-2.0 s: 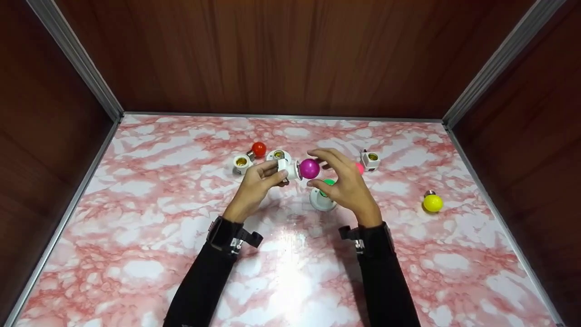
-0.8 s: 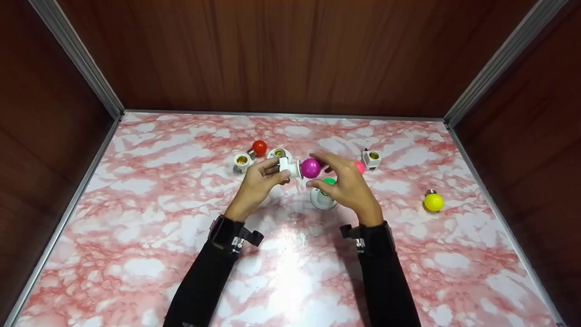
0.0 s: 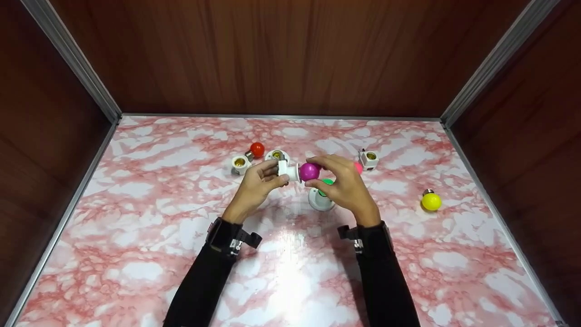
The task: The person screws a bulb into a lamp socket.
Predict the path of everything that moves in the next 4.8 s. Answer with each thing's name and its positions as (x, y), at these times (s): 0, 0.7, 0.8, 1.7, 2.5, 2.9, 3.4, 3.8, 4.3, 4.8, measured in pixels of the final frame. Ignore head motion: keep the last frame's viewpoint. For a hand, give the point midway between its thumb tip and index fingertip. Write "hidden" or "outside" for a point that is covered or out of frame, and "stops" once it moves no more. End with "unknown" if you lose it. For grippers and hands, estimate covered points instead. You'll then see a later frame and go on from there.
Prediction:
purple bulb: (309, 172) (307, 169) (307, 170) (308, 171) (304, 168) (302, 170) (300, 174) (300, 180) (302, 187) (299, 190)
white plug-in lamp socket: (288, 171) (286, 169) (287, 169) (288, 170) (286, 167) (285, 174) (286, 179) (289, 184) (294, 194) (294, 197)
left hand: (289, 166) (287, 164) (288, 164) (291, 166) (289, 162) (295, 173) (297, 177) (299, 183) (302, 193) (302, 196)
right hand: (311, 169) (310, 167) (311, 168) (311, 168) (312, 163) (309, 166) (308, 168) (308, 173) (321, 171) (404, 163)

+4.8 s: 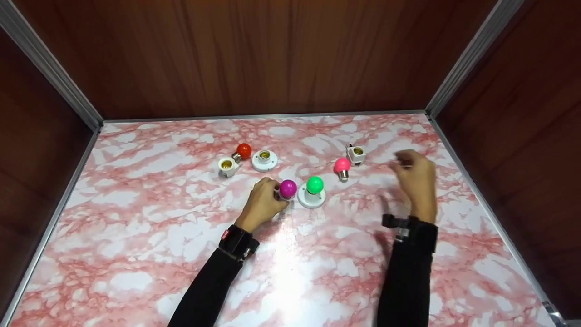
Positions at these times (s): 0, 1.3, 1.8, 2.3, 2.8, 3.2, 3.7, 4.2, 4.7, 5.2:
yellow bulb: hidden (412, 192) (411, 186) (401, 168) (392, 157) (387, 146) (386, 141) (365, 139) (339, 146) (315, 152)
white plug-in lamp socket: (227, 166) (227, 166) (231, 166) (231, 166) (231, 164) (231, 154) (238, 147) (251, 148) (258, 157) (257, 152)
left hand: (290, 195) (287, 190) (242, 163) (239, 164) (238, 158) (233, 144) (244, 144) (258, 148) stops
right hand: (390, 156) (416, 182) (416, 177) (404, 164) (396, 151) (392, 141) (391, 136) (370, 137) (343, 144) (321, 151)

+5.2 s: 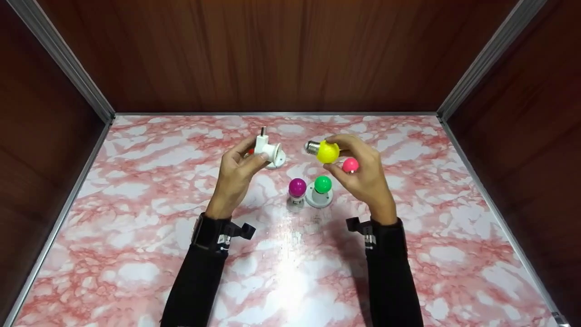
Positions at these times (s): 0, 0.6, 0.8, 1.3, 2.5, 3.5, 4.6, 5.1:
yellow bulb: (328, 152) (311, 158) (309, 159) stops
white plug-in lamp socket: (268, 150) (281, 156) stops
left hand: (270, 142) (283, 149) stops
right hand: (331, 150) (315, 157) (312, 158) (312, 156) (311, 161) (310, 157) stops

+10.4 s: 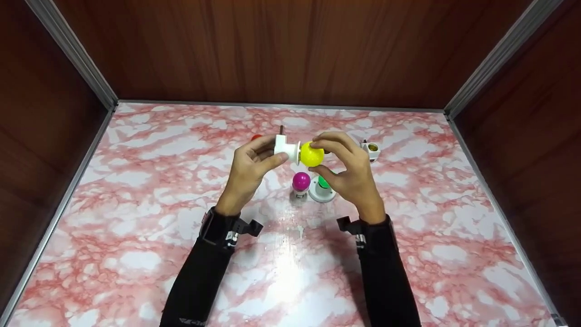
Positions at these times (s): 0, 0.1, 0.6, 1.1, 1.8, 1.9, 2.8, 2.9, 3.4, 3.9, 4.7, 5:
yellow bulb: (311, 154) (311, 154) (311, 154) (311, 154) (311, 153) (311, 153) (312, 150) (310, 149) (301, 149) (291, 152) (284, 165) (284, 171)
white plug-in lamp socket: (287, 149) (287, 149) (287, 150) (289, 151) (286, 148) (287, 149) (287, 147) (286, 146) (278, 143) (273, 150) (271, 167) (274, 175)
left hand: (289, 143) (289, 143) (289, 142) (290, 144) (288, 142) (288, 142) (288, 140) (287, 140) (279, 140) (284, 149) (283, 167) (284, 172)
right hand: (315, 152) (315, 152) (315, 152) (315, 151) (314, 152) (315, 152) (316, 149) (316, 147) (315, 146) (303, 149) (345, 141) (362, 147)

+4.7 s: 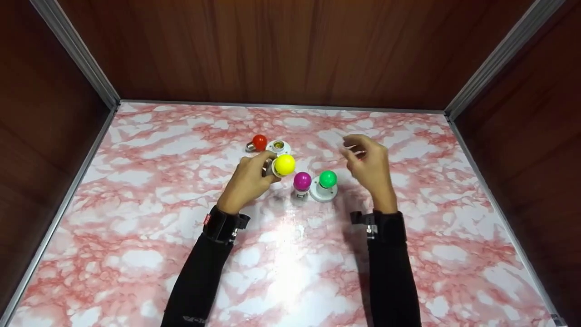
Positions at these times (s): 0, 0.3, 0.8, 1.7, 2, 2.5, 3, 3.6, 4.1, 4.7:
yellow bulb: (285, 164) (285, 171) (284, 179) (279, 179) stops
white plug-in lamp socket: (272, 167) (275, 174) (274, 182) (278, 191) stops
pink bulb: (357, 162) (357, 162) (356, 163) (357, 166) (358, 165) (359, 165) (365, 154) (363, 149) (370, 135) (351, 134)
round white lamp socket: (279, 147) (279, 147) (279, 147) (279, 147) (279, 147) (279, 147) (279, 149) (280, 151) (275, 143) (273, 131)
red bulb: (260, 143) (260, 143) (260, 143) (260, 143) (260, 143) (260, 143) (259, 133) (248, 130) (248, 130) hidden
left hand: (284, 167) (285, 172) (285, 182) (283, 185) (283, 187) (274, 165) (279, 147) (281, 152) (276, 144) (276, 130)
right hand: (346, 141) (363, 147) (362, 157) (362, 158) (363, 158) (363, 157) (370, 150) (367, 147) (372, 132) (354, 131)

